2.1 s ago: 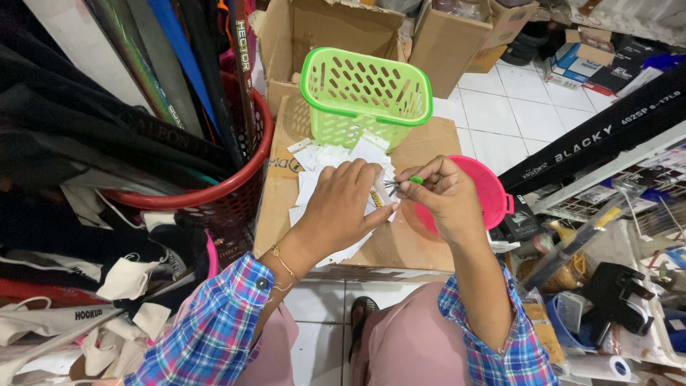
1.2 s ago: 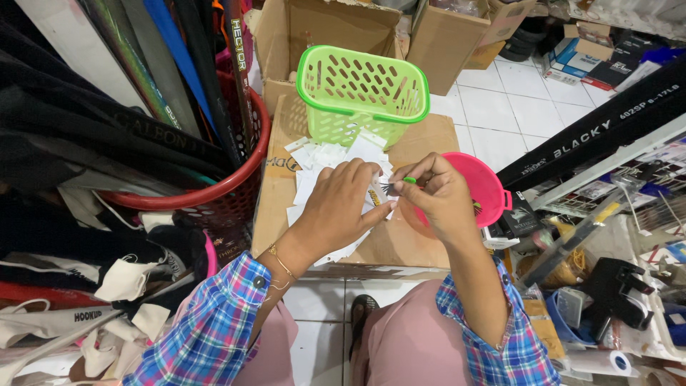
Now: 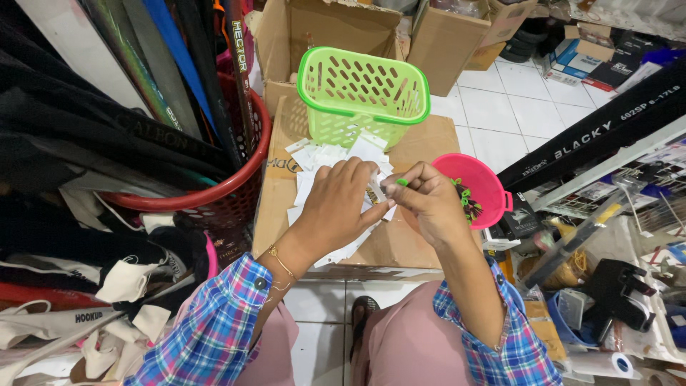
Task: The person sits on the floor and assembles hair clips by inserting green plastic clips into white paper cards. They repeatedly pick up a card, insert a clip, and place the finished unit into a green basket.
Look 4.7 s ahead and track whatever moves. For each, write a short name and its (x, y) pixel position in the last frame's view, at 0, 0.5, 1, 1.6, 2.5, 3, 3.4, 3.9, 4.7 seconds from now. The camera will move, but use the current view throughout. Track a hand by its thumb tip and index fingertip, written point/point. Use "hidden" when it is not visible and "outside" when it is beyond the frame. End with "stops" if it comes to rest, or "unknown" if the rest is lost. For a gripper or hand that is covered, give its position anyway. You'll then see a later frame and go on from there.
green clip with black prongs: (399, 183) (395, 186) (396, 186) (398, 184) (393, 189) (402, 184) (415, 175) (420, 177) (395, 179)
right hand: (388, 188)/(401, 181) (388, 192)/(398, 186) (389, 194)/(401, 185) (394, 186)/(409, 178) (390, 191)/(404, 185) (395, 186)/(408, 179) (417, 174)/(428, 172) (419, 170)/(426, 168) (388, 181)/(402, 177)

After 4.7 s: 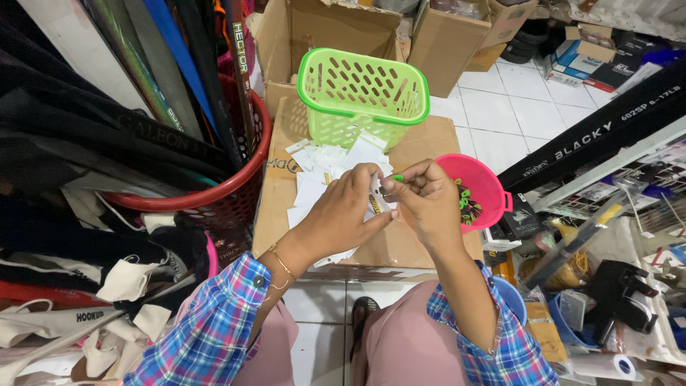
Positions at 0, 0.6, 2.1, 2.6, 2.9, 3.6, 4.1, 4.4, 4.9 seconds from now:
green clip with black prongs: (394, 179) (384, 180) hidden hidden (375, 196) (372, 206) (373, 190) stops
left hand: (393, 213)/(380, 178) (395, 215)/(380, 180) (394, 220)/(383, 184) (392, 222)/(386, 186) (398, 217)/(387, 175) (379, 192)/(369, 148) (367, 179)/(362, 151) (368, 178)/(367, 149) (370, 189)/(368, 157)
right hand: (388, 181)/(402, 177) (391, 180)/(392, 177) (381, 193)/(382, 188) (382, 205)/(383, 196) (386, 195)/(386, 186) (377, 221)/(371, 192) (388, 199)/(391, 172) (379, 209)/(388, 188) (403, 181)/(394, 187)

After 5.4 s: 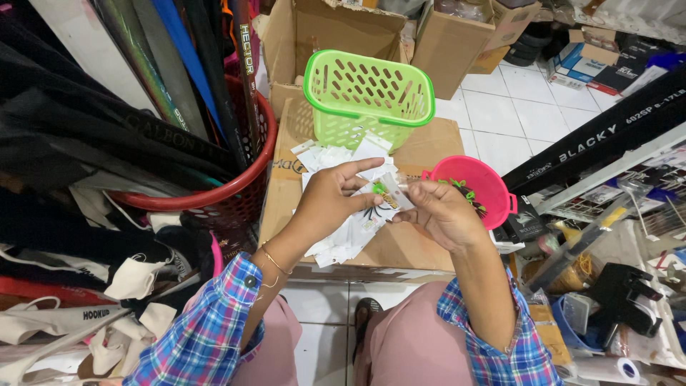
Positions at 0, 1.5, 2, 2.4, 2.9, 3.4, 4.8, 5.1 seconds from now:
green clip with black prongs: (375, 198) (365, 184) (386, 90) hidden hidden hidden hidden hidden
white card packet: (379, 198) (367, 182) (386, 88) hidden hidden hidden hidden hidden
white card packet: hidden hidden hidden hidden hidden (323, 216) (377, 179) (375, 182)
left hand: (375, 200)/(376, 161) (365, 170)/(361, 169) (317, 144)/(320, 144) (328, 152)/(331, 151) (331, 158)/(331, 154) (335, 163)/(335, 161) (358, 174)/(372, 173) (361, 173)/(367, 178)
right hand: (408, 188)/(396, 190) (372, 181)/(380, 180) (399, 90)/(404, 90) (399, 87)/(409, 76) (322, 246)/(318, 208) (321, 242)/(318, 231) (393, 166)/(394, 156) (366, 196)/(381, 168)

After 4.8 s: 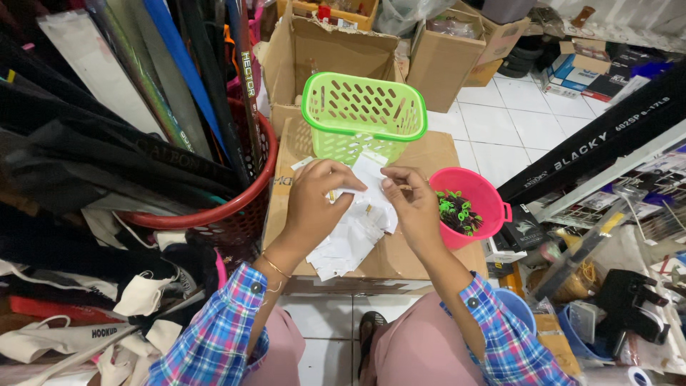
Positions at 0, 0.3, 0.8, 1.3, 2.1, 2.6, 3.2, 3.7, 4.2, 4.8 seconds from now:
white card packet: (370, 193) (367, 197) (363, 191) (361, 198) (362, 206) (373, 210) (379, 211) (355, 208) (352, 202) (358, 207)
left hand: (352, 189)/(365, 188) (354, 189)/(359, 193) (348, 169)/(364, 177) (361, 190)/(359, 188) (365, 203)/(365, 199) (353, 172)/(374, 197) (378, 206)/(378, 195) (366, 183)/(381, 205) (361, 181)/(377, 189) (368, 189)/(379, 195)
right hand: (385, 181)/(386, 171) (359, 210)/(372, 183) (377, 193)/(368, 193) (364, 203)/(364, 182) (376, 194)/(375, 195) (382, 186)/(378, 187) (391, 187)/(387, 184) (389, 188)/(386, 185) (378, 196)/(387, 187) (365, 202)/(369, 187)

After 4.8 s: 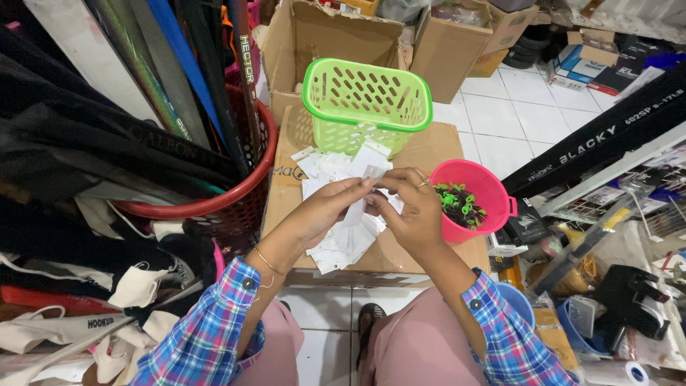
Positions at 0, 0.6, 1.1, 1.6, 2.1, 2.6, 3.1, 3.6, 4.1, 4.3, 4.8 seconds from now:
white card packet: (360, 199) (371, 194) (371, 193) (371, 190) (371, 187) (369, 188) (370, 189) (368, 189) (366, 188) (369, 187) (376, 194)
green clip with black prongs: hidden hidden hidden hidden hidden hidden hidden (471, 179) (470, 162) (432, 182) (406, 183)
left hand: (371, 180)/(382, 187) (376, 193)/(374, 190) (373, 200)/(379, 183) (378, 206)/(375, 172) (376, 202)/(373, 168) (373, 200)/(370, 169) (374, 202)/(372, 171) (372, 202)/(370, 170) (371, 199)/(370, 170) (373, 200)/(372, 167) (381, 208)/(381, 174)
right hand: (367, 194)/(372, 179) (367, 199)/(373, 196) (373, 208)/(379, 201) (391, 196)/(397, 175) (393, 189)/(402, 172) (415, 168)/(409, 160) (451, 202)/(451, 195) (462, 180)/(461, 174) (482, 160)/(483, 151) (434, 173)/(438, 164) (407, 182)/(409, 177)

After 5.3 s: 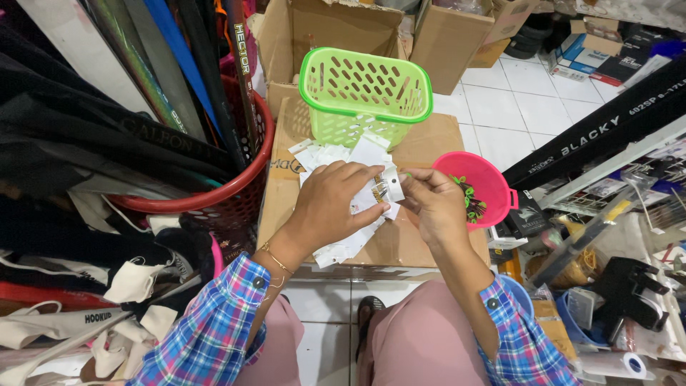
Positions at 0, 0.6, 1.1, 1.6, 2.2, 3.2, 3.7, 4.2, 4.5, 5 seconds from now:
white card packet: (379, 189) (376, 190) (382, 194) (381, 193) (381, 193) (380, 190) (381, 193) (377, 190) (373, 196) (364, 185)
green clip with black prongs: (392, 182) (373, 191) (374, 196) (372, 194) (373, 192) (378, 191) (380, 193) (374, 191) (371, 200) (363, 183)
left hand: (385, 204)/(384, 167) (382, 203)/(381, 169) (386, 207)/(387, 170) (387, 207)/(387, 170) (389, 207)/(389, 168) (372, 184)/(369, 175) (374, 183)/(371, 177) (373, 184)/(357, 166) (368, 183)/(367, 186) (352, 165)/(351, 168)
right hand: (400, 174)/(405, 168) (388, 189)/(390, 180) (388, 192)/(389, 190) (387, 197)/(390, 188) (388, 196)/(393, 190) (398, 183)/(394, 183) (393, 184)/(399, 178) (380, 188)/(380, 185) (376, 191)/(379, 194) (382, 175)/(383, 181)

